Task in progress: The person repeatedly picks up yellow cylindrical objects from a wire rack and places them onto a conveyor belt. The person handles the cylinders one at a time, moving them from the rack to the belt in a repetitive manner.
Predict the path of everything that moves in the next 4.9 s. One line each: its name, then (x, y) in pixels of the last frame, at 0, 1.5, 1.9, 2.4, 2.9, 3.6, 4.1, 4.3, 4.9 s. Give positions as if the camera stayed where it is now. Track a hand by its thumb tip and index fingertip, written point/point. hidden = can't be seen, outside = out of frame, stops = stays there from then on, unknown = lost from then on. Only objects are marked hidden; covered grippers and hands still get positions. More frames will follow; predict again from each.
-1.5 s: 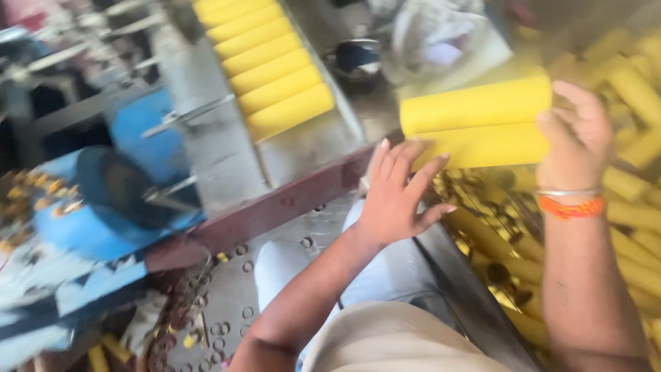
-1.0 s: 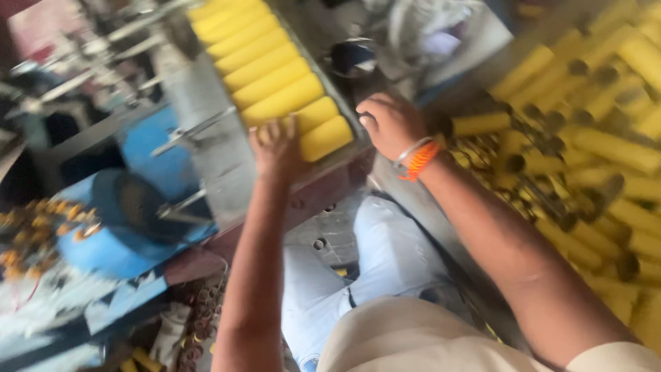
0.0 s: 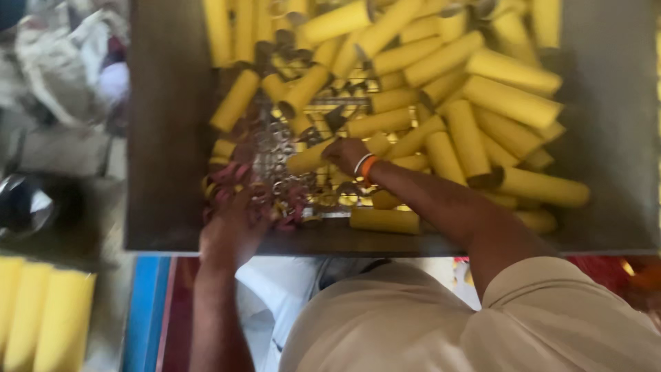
pair of yellow tubes: (328, 157) (11, 369) (64, 314) outside stops
pair of yellow tubes: hidden hidden hidden (234, 137) (258, 106) (209, 149) outside outside (52, 339)
left hand: (269, 211)/(255, 186) (99, 361)/outside (119, 321)/(8, 327) (248, 240)/(194, 195) (251, 233)/(236, 215) (240, 241)/(221, 221) outside outside (113, 326)/(19, 328)
right hand: (327, 157)/(323, 153) (25, 295)/outside (79, 236)/(61, 247) (338, 185)/(327, 167) (287, 138)/(277, 124) (267, 75)/(246, 53) (62, 240)/(41, 222) (39, 270)/(16, 256) (119, 222)/(102, 224)

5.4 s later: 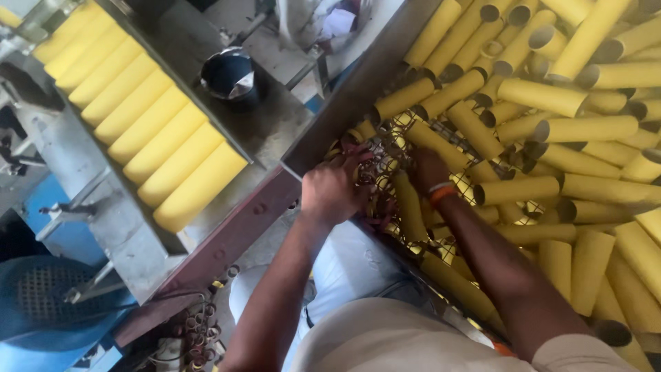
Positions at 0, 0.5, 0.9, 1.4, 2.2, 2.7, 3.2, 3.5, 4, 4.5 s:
pair of yellow tubes: (428, 97) (426, 87) (429, 86) (350, 142) (183, 187) (164, 164) stops
pair of yellow tubes: hidden (418, 203) (418, 203) (418, 203) (418, 203) (418, 203) (418, 203) (423, 227) (426, 180) (282, 137)
left hand: (374, 189)/(362, 153) (365, 171)/(343, 154) (363, 173)/(347, 156) (313, 212)/(297, 190) (224, 203)/(182, 173) (275, 191)/(250, 163) (378, 198)/(370, 170) (375, 195)/(366, 171) (377, 212)/(370, 195) (345, 246)/(337, 211)
right hand: (410, 168)/(408, 154) (376, 131)/(373, 126) (401, 110)/(404, 107) (433, 88)/(429, 73) (210, 137)/(203, 132) (404, 178)/(404, 175) (414, 175)/(407, 163) (403, 201)/(399, 188) (462, 155)/(462, 146) (346, 93)/(341, 73)

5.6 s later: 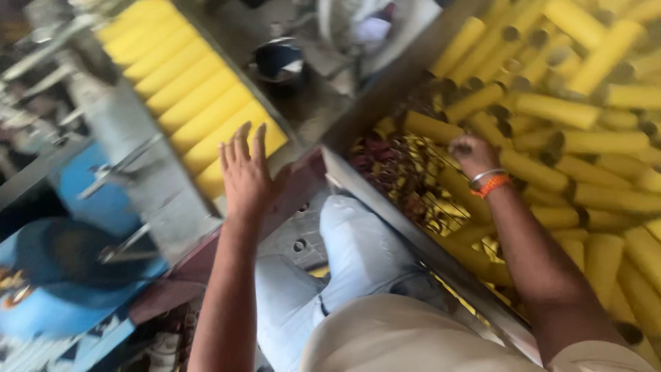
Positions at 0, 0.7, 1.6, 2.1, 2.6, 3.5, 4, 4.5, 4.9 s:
pair of yellow tubes: (233, 152) (170, 81) stops
pair of yellow tubes: hidden hidden hidden (442, 123) (240, 124) (200, 117) stops
pair of yellow tubes: hidden hidden hidden hidden hidden hidden hidden (491, 175) (399, 88)
left hand: (289, 166)/(260, 123) (406, 177)/(391, 158) (405, 168)/(388, 161) (405, 152)/(388, 129) (269, 150)/(234, 116) (412, 177)/(408, 152) (409, 183)/(399, 167) (421, 185)/(406, 170) (347, 189)/(328, 167)
right hand: (449, 148)/(451, 142) (442, 177)/(432, 171) (398, 129)/(394, 123) (464, 100)/(459, 76) (255, 95)/(244, 75) (476, 201)/(479, 189) (462, 177)/(459, 176) (498, 161)/(492, 156) (452, 67)/(448, 52)

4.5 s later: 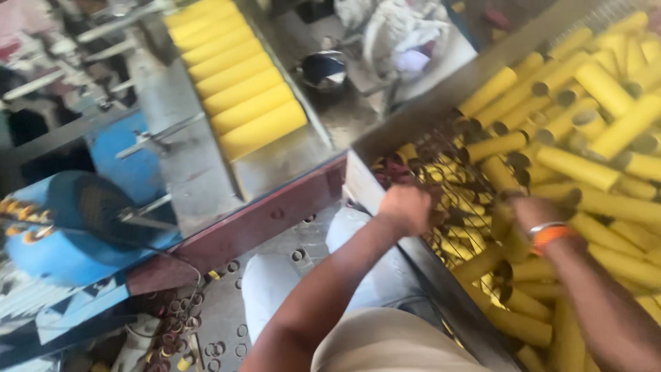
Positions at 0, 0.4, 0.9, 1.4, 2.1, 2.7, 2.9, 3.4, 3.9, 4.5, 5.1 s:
pair of yellow tubes: (508, 222) (442, 120) (276, 134) (247, 116) stops
pair of yellow tubes: hidden hidden hidden hidden (481, 260) (453, 247) (475, 169) (350, 134) (273, 149) (254, 119) (254, 119)
left hand: (445, 215)/(431, 199) (382, 201)/(368, 176) (290, 165)/(260, 125) (372, 174)/(362, 136) (431, 202)/(435, 188) (438, 207)/(435, 178) (425, 217)/(428, 187) (342, 207)/(327, 182) (287, 179)/(255, 142) (434, 214)/(427, 178) (442, 203)/(434, 188)
right hand: (518, 210)/(512, 205) (497, 109)/(494, 95) (292, 115)/(290, 103) (482, 208)/(482, 204) (476, 224)/(458, 204) (459, 216)/(447, 213) (523, 160)/(523, 152) (401, 106)/(403, 85) (328, 129)/(328, 122) (469, 212)/(482, 200) (522, 177)/(524, 179)

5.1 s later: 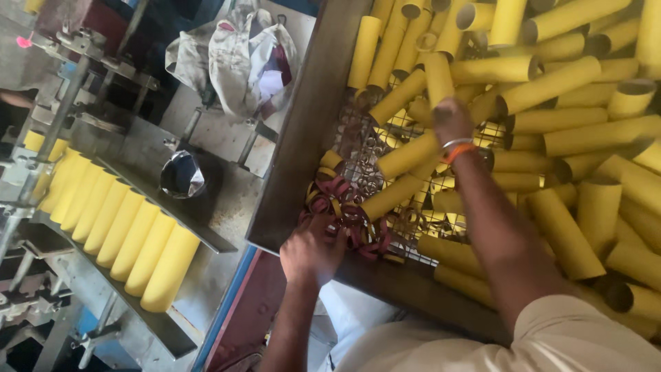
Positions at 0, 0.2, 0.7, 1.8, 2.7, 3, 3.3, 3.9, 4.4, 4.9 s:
pair of yellow tubes: (426, 116) (440, 125) (416, 163) (187, 279) (150, 275) stops
pair of yellow tubes: hidden hidden hidden hidden (422, 151) (412, 145) (365, 143) (207, 249) (189, 272) (92, 272)
left hand: (344, 232)/(331, 220) (341, 233)/(325, 221) (332, 271)/(319, 250) (210, 291)/(156, 275) (328, 241)/(314, 222) (328, 239)/(316, 228) (314, 242)/(296, 223) outside (201, 307)/(140, 296) (260, 270)/(213, 245)
right hand: (433, 109)/(437, 108) (445, 138)/(448, 109) (437, 146)/(429, 140) (266, 205)/(262, 199) (442, 147)/(455, 130) (435, 143)/(446, 127) (397, 124)/(395, 99) (188, 252)/(166, 230) (152, 276)/(150, 275) (382, 177)/(381, 169)

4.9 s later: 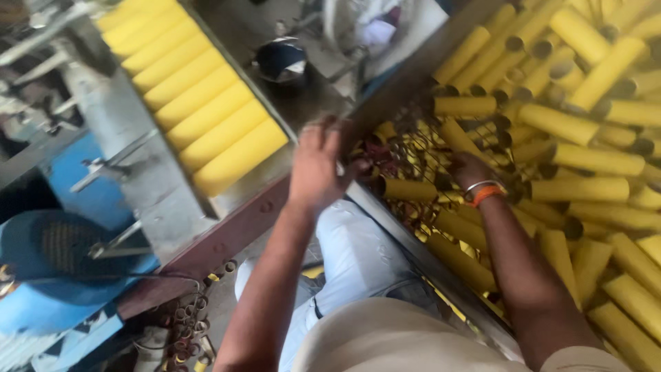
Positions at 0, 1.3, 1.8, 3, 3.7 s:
pair of yellow tubes: hidden (453, 150) (387, 120) (217, 145) (217, 145)
left hand: (363, 165)/(342, 122) (407, 167)/(396, 151) (370, 214)/(366, 204) (367, 184)/(350, 136) (396, 190)/(382, 168)
right hand: (448, 164)/(449, 157) (483, 144)/(496, 131) (456, 81)/(466, 46) (454, 186)/(458, 177) (425, 229)/(427, 231)

